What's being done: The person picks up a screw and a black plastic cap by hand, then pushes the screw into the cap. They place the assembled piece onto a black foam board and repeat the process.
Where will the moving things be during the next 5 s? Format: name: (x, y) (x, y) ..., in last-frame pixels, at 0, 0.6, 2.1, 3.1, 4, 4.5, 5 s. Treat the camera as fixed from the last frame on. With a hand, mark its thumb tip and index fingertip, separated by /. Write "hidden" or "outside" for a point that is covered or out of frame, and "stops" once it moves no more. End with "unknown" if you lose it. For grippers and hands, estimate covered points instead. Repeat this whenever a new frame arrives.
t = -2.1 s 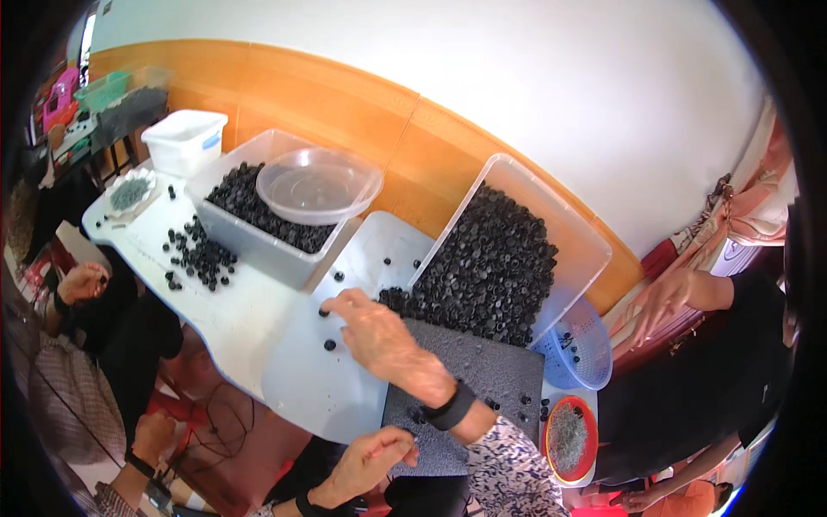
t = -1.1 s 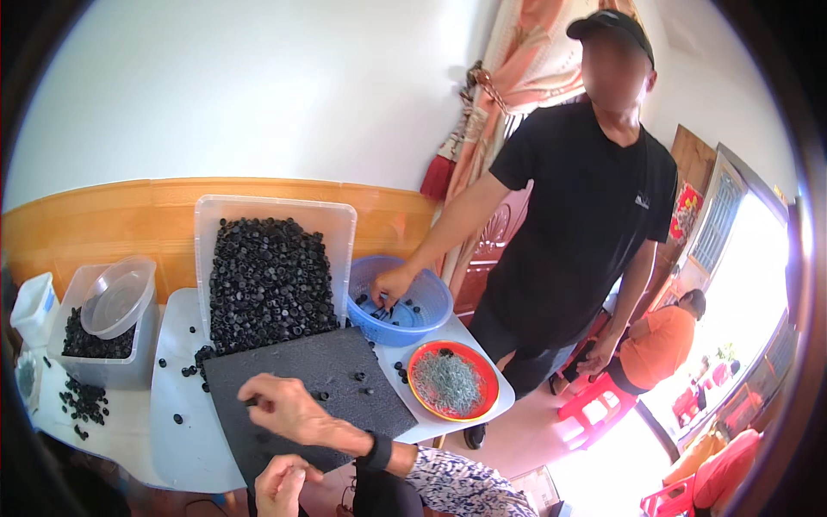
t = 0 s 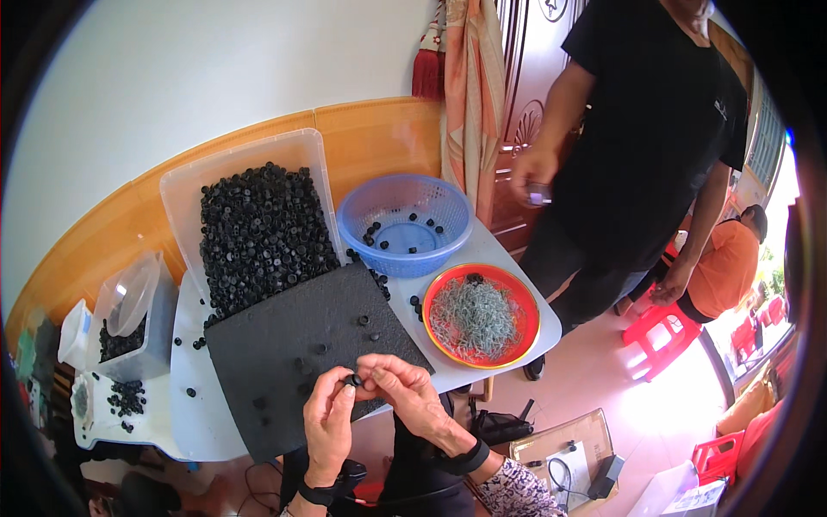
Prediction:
black plastic cap: (351, 380) (342, 379) (364, 356) (360, 365) (373, 381) (403, 270) (413, 233)
left hand: (351, 388)/(349, 373) (333, 385)/(347, 374) (349, 355)/(371, 349) (345, 365)/(367, 359) (357, 378)/(373, 375) (368, 411)/(388, 405) (352, 413)/(372, 410)
right hand: (376, 372)/(359, 364) (378, 362)/(366, 352) (362, 366)/(359, 343) (357, 375)/(356, 352) (375, 389)/(367, 368) (400, 283)/(402, 266) (412, 239)/(413, 230)

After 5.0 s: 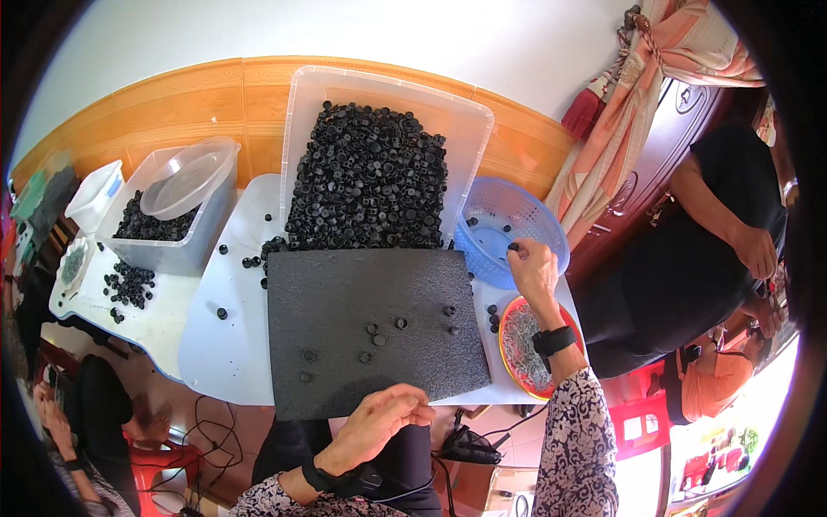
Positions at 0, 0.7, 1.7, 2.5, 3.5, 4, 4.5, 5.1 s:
black plastic cap: (514, 247) hidden (481, 244) stops
small black plastic cap: hidden hidden hidden hidden hidden (365, 233) (381, 272) (414, 378)
left hand: (407, 398)/(426, 401) (403, 403)/(420, 404) (401, 392)/(416, 392) (410, 389)/(424, 390) (419, 393)/(433, 395) (419, 394)/(433, 395) (391, 376)/(407, 371) (403, 383)/(417, 375)
right hand: (513, 252)/(515, 244) (459, 293)/(456, 279) (432, 356)/(430, 340) (399, 227)/(385, 216) (390, 221)/(384, 215) (370, 239)/(366, 231) (388, 279)/(386, 265) (418, 391)/(423, 379)

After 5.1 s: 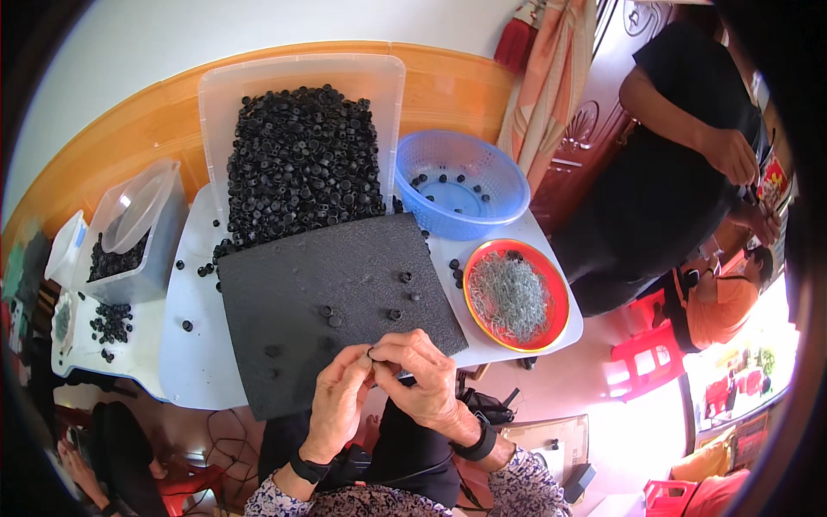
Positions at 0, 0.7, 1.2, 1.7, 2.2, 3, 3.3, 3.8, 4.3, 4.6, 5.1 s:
small black plastic cap: (372, 353) (393, 370) (388, 363) (389, 371) (385, 376) (409, 371) (411, 374) (408, 368) stops
small metal spring-like screw: hidden hidden hidden hidden hidden hidden hidden (466, 307) (413, 367) stops
left hand: (363, 360)/(377, 349) (383, 375)/(392, 369) (380, 363)/(396, 360) (385, 373)/(394, 367) (382, 378)/(389, 369) (406, 373)/(413, 370) (407, 377)/(414, 373) (403, 371)/(413, 365) (397, 371)/(407, 364) (401, 373)/(410, 366) (404, 375)/(407, 365)
right hand: (380, 365)/(378, 352) (400, 380)/(400, 363) (398, 364)/(390, 356) (401, 374)/(392, 363) (398, 376)/(391, 366) (482, 311)/(478, 298) (485, 312)/(479, 301) (478, 312)/(470, 302) (416, 364)/(412, 356) (419, 365)/(414, 358) (430, 361)/(425, 346)

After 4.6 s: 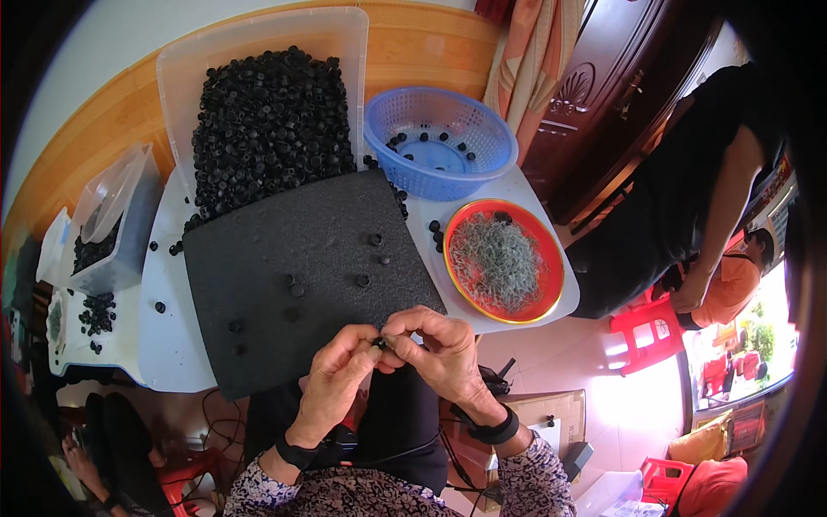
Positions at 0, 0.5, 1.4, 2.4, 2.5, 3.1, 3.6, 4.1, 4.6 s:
left hand: (373, 348)/(384, 340) (375, 351)/(381, 339) (386, 357)/(384, 342) (389, 361)/(393, 346) (389, 361)/(393, 346) (393, 361)/(395, 348) (392, 361)/(393, 348) (390, 361)/(394, 349) (380, 357)/(391, 347)
right hand: (393, 340)/(387, 331) (404, 334)/(398, 318) (405, 350)/(397, 337) (398, 350)/(389, 341) (399, 350)/(390, 341) (394, 346)/(392, 342) (396, 349)/(396, 344) (393, 352)/(393, 344) (384, 363)/(377, 336)

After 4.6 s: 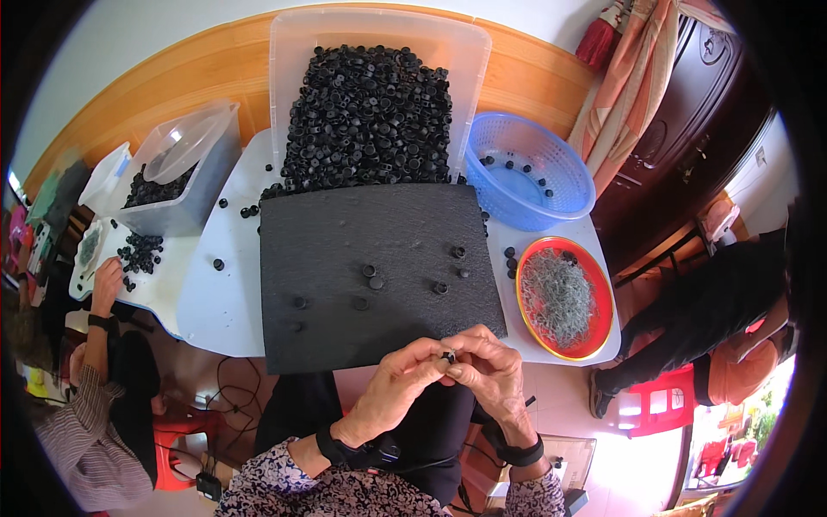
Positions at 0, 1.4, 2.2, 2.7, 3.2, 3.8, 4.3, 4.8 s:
small black plastic cap: (448, 357) (424, 305) (417, 304) (429, 312) (434, 335) (435, 346) (451, 352) (458, 345)
black plastic cap: (368, 271) (368, 271) (367, 271) (412, 311) (410, 318) (427, 332) (433, 339) (435, 336)
left hand: (445, 363)/(456, 356) (349, 283)/(357, 254) (364, 284)/(367, 261) (403, 324)/(409, 298) (401, 320)/(404, 304) (416, 340)/(424, 322) stops
right hand: (447, 370)/(445, 343) (422, 313)/(414, 297) (415, 314)/(410, 293) (430, 324)/(425, 301) (433, 347)/(439, 325) (433, 355)/(439, 335) (461, 361)/(458, 342) (464, 355)/(462, 333)

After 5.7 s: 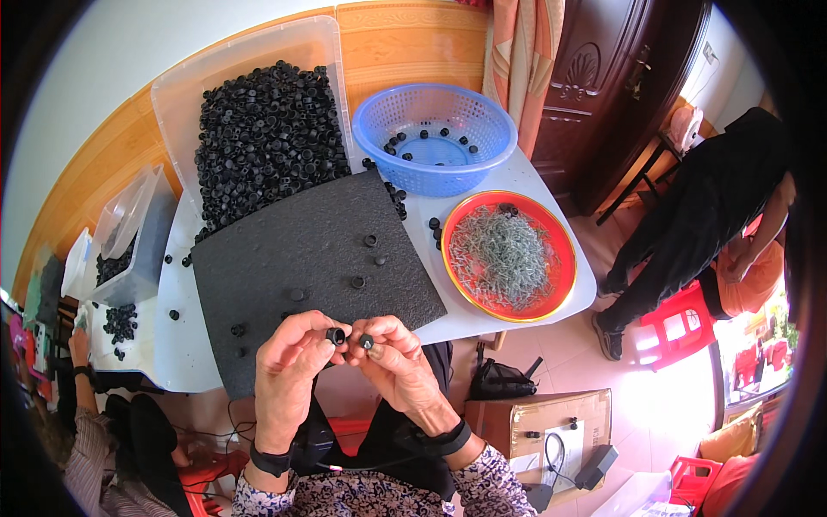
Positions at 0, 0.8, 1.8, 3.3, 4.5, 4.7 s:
small black plastic cap: (366, 341) (373, 341) (357, 342) (352, 338) (351, 329) (353, 331)
right hand: (374, 348)/(370, 335) (383, 347)/(376, 332) (359, 353)/(364, 337) (356, 348)/(360, 335) stops

